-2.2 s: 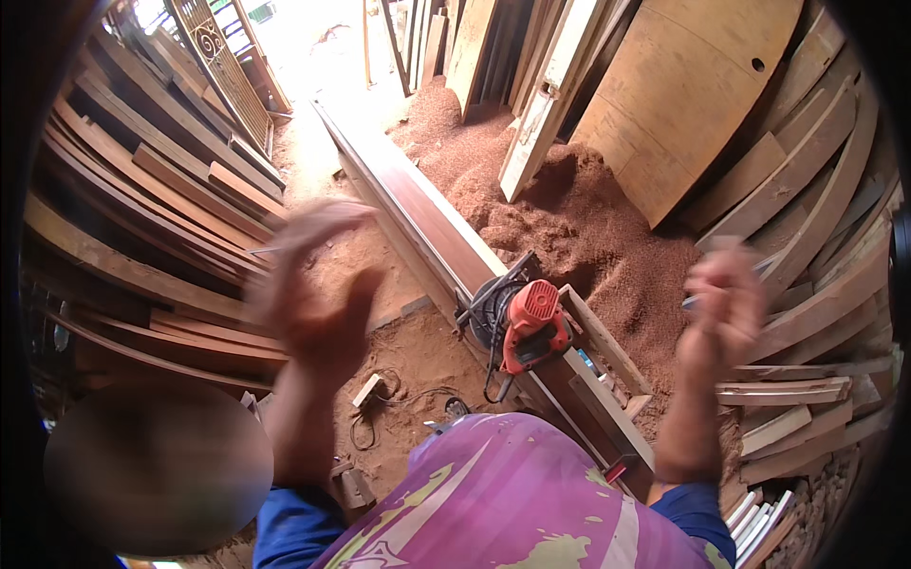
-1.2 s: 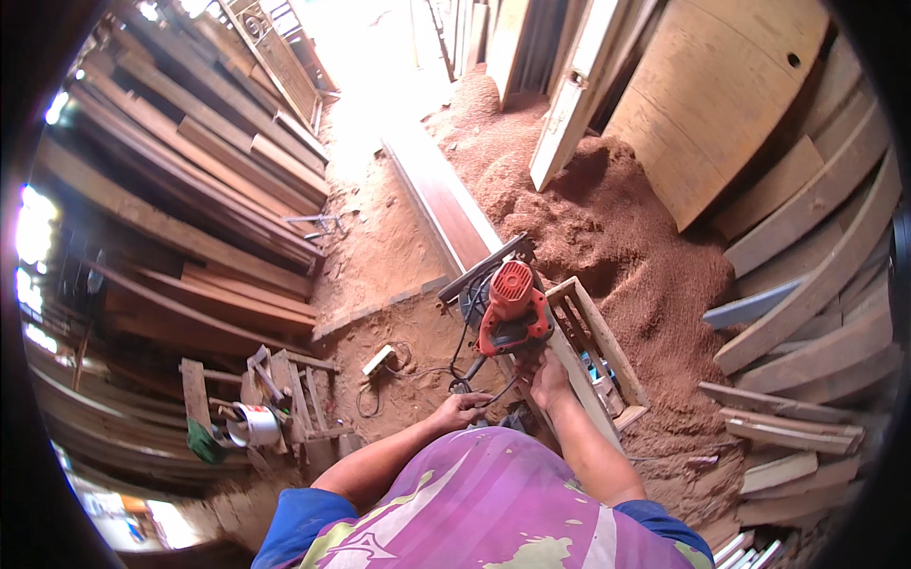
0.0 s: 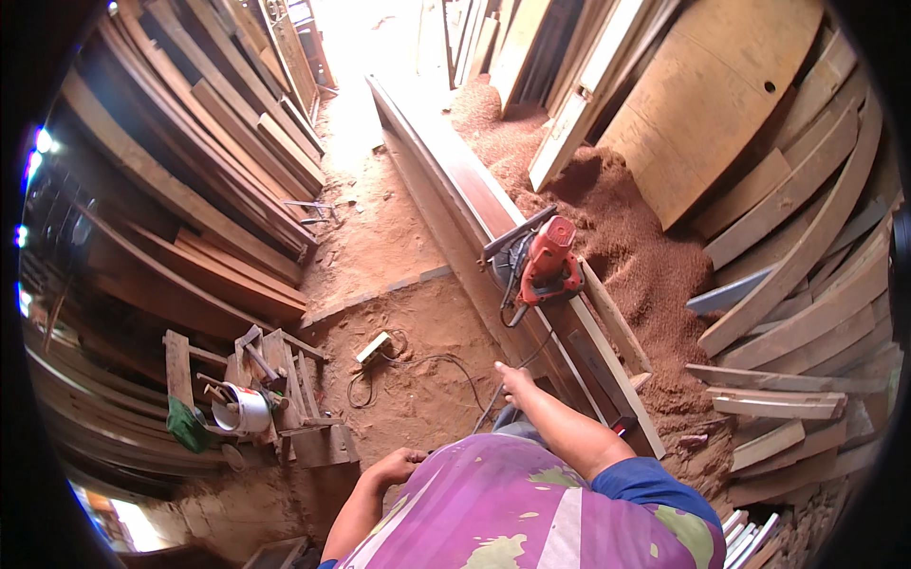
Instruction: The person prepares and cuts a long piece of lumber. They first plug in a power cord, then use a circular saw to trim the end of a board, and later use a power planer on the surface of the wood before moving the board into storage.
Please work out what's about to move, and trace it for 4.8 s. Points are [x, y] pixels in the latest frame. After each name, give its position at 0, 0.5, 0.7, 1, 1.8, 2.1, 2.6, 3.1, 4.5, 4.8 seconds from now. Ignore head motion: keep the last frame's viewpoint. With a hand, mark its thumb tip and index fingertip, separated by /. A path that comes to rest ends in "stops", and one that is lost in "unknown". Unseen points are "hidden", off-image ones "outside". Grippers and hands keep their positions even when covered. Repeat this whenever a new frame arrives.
black saw power cord: [498, 391] [479, 374] [425, 389] [456, 428] [390, 371] [376, 422] [347, 473] [346, 500] [415, 411] [436, 406]
left hand: [428, 464]/[431, 465] [438, 441]/[439, 439] [421, 444]/[418, 433] [359, 482]/[356, 481] [312, 472]/[305, 471] [308, 532]/[309, 536] [324, 556]/[336, 565] [346, 519]/[344, 523] [246, 430]/[225, 425] [256, 440]/[236, 433]
right hand: [497, 365]/[500, 374] [575, 247]/[561, 239] [408, 324]/[402, 336] [498, 350]/[501, 354] [367, 296]/[358, 286] [285, 326]/[277, 293] [361, 400]/[360, 383] [348, 500]/[347, 495] [399, 362]/[406, 366] [393, 366]/[399, 370]

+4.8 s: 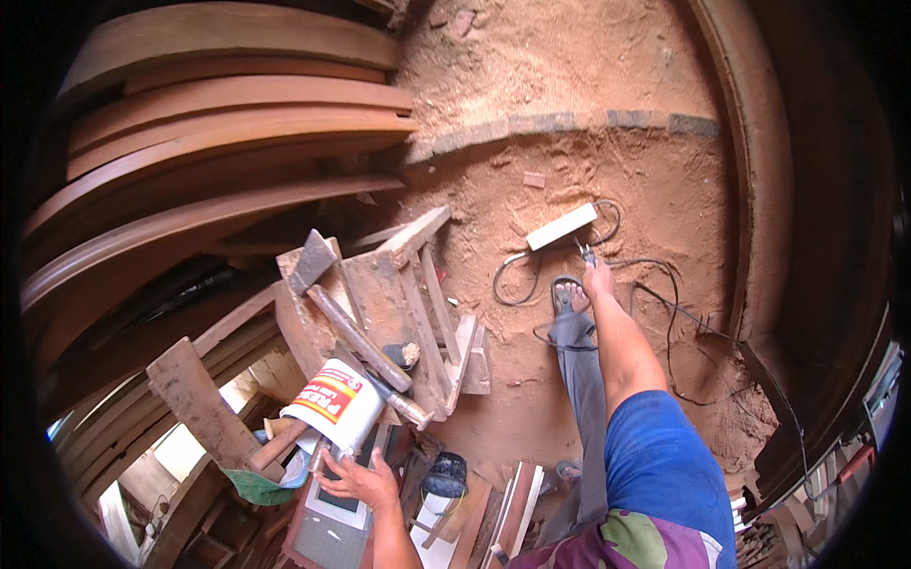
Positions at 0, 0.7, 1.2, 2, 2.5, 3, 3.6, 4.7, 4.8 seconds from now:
black saw power cord: [626, 334] [560, 328] [597, 297] [611, 280] [609, 283] [635, 269] stops
white power strip: [561, 226] [551, 207] [553, 205] [554, 205] [557, 202] [544, 204] stops
left hand: [375, 455]/[340, 453] [367, 453]/[330, 452] [367, 451]/[329, 453] [369, 462]/[330, 467] [371, 465]/[331, 466] [390, 445]/[354, 448] [377, 439]/[336, 434] [462, 410]/[460, 411] [488, 416]/[484, 418]
right hand: [587, 262]/[590, 264] [578, 215]/[571, 217] [579, 213]/[573, 223] [577, 204]/[569, 211] [584, 196]/[574, 199] [597, 265]/[606, 258] [630, 359]/[626, 364] [703, 479]/[698, 474] [744, 477]/[739, 472]

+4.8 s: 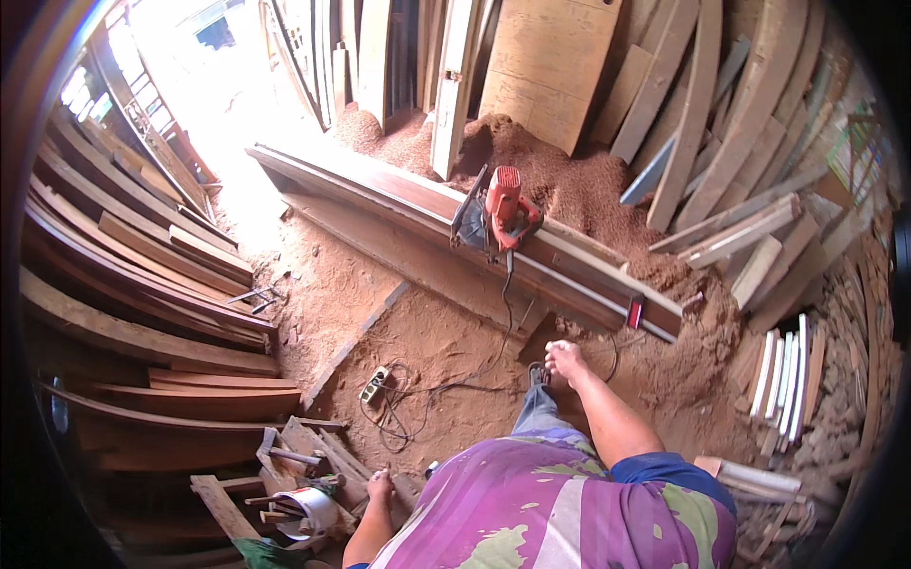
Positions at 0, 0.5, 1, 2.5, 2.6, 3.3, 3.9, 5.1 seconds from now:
red circular saw: [497, 212] [499, 217] [539, 202] [531, 213] [531, 211] stops
flat steel ruler: hidden hidden hidden hidden hidden hidden [629, 275] [591, 277]
left hand: [386, 468]/[388, 472] [472, 486]/[470, 487] [467, 454]/[467, 458] [528, 221]/[485, 211] [529, 220]/[485, 210] [523, 223]/[480, 207] [506, 222]/[474, 201] [535, 232]/[502, 189]
right hand: [547, 344]/[545, 349] [528, 207]/[516, 203] [519, 191]/[525, 172] [567, 256]/[569, 255] [566, 254]/[567, 254] [556, 252]/[556, 266] [565, 239]/[573, 226] [609, 296]/[615, 288]

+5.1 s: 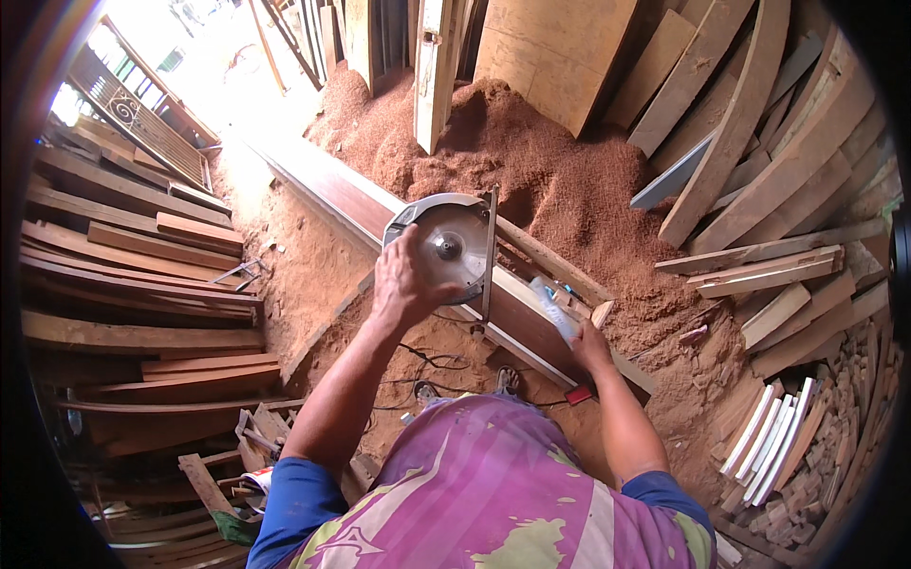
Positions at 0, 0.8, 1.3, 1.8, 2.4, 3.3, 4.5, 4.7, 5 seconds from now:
flat steel ruler: [555, 309] [546, 242] [545, 242] [566, 226] [596, 377] [608, 376] stops
left hand: [452, 287]/[413, 226] [475, 326]/[426, 244] unknown
right hand: [571, 339]/[581, 330] [566, 246]/[579, 243] [566, 248]/[577, 244] [588, 239]/[597, 244] [611, 378]/[603, 379] [497, 299]/[505, 286] [499, 284]/[503, 270] [523, 266]/[535, 264] [491, 292]/[494, 309]

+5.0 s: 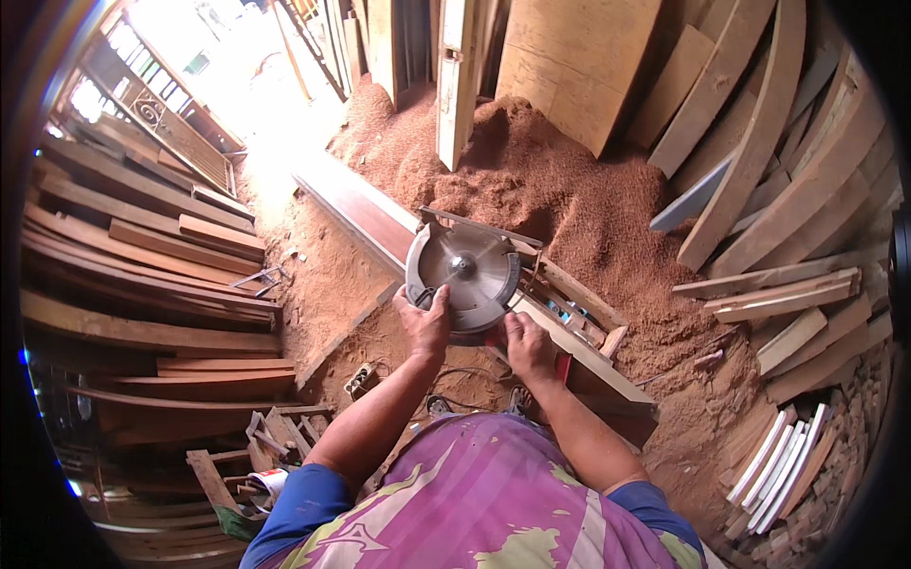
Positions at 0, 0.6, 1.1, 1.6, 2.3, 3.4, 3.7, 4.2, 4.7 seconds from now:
red circular saw: [463, 272] [463, 275] [455, 278] [468, 274] [463, 274] [410, 335] hidden hidden hidden
flat steel ruler: [621, 410] [621, 410] [621, 410] [621, 410] [598, 403] [345, 470] [281, 458] [283, 427] [284, 422]
left hand: [443, 288]/[410, 283] [465, 281]/[427, 282] [460, 284]/[421, 283] [436, 278]/[413, 273] [436, 332]/[395, 307] [369, 506]/[376, 504] [426, 563]/[436, 562] [452, 562]/[462, 558] outside/[458, 567]
right hand: [506, 316]/[508, 333] [537, 301]/[537, 313] [535, 299]/[520, 314] [503, 301]/[486, 316] [580, 410]/[595, 394] [376, 452]/[384, 448] [302, 444]/[305, 443] [317, 435]/[315, 431] [382, 430]/[383, 428]

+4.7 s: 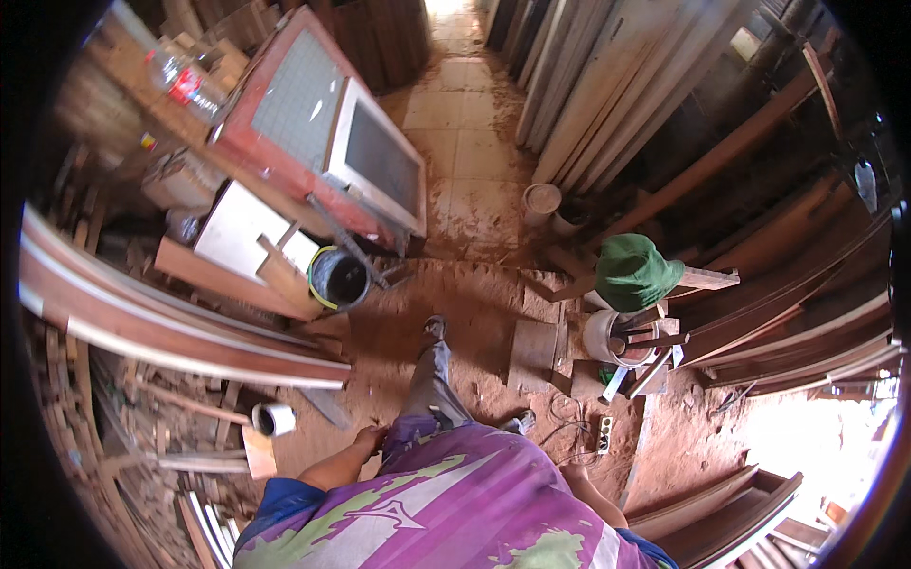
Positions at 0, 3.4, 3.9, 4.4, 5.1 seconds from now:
wooden saw guide fence with metal rod: hidden [607, 200] [605, 205] [589, 209] [425, 298]
right hand: [561, 475]/[562, 472] [607, 201]/[612, 208] [608, 207]/[611, 212] [600, 224]/[599, 226] [440, 331]/[449, 325]

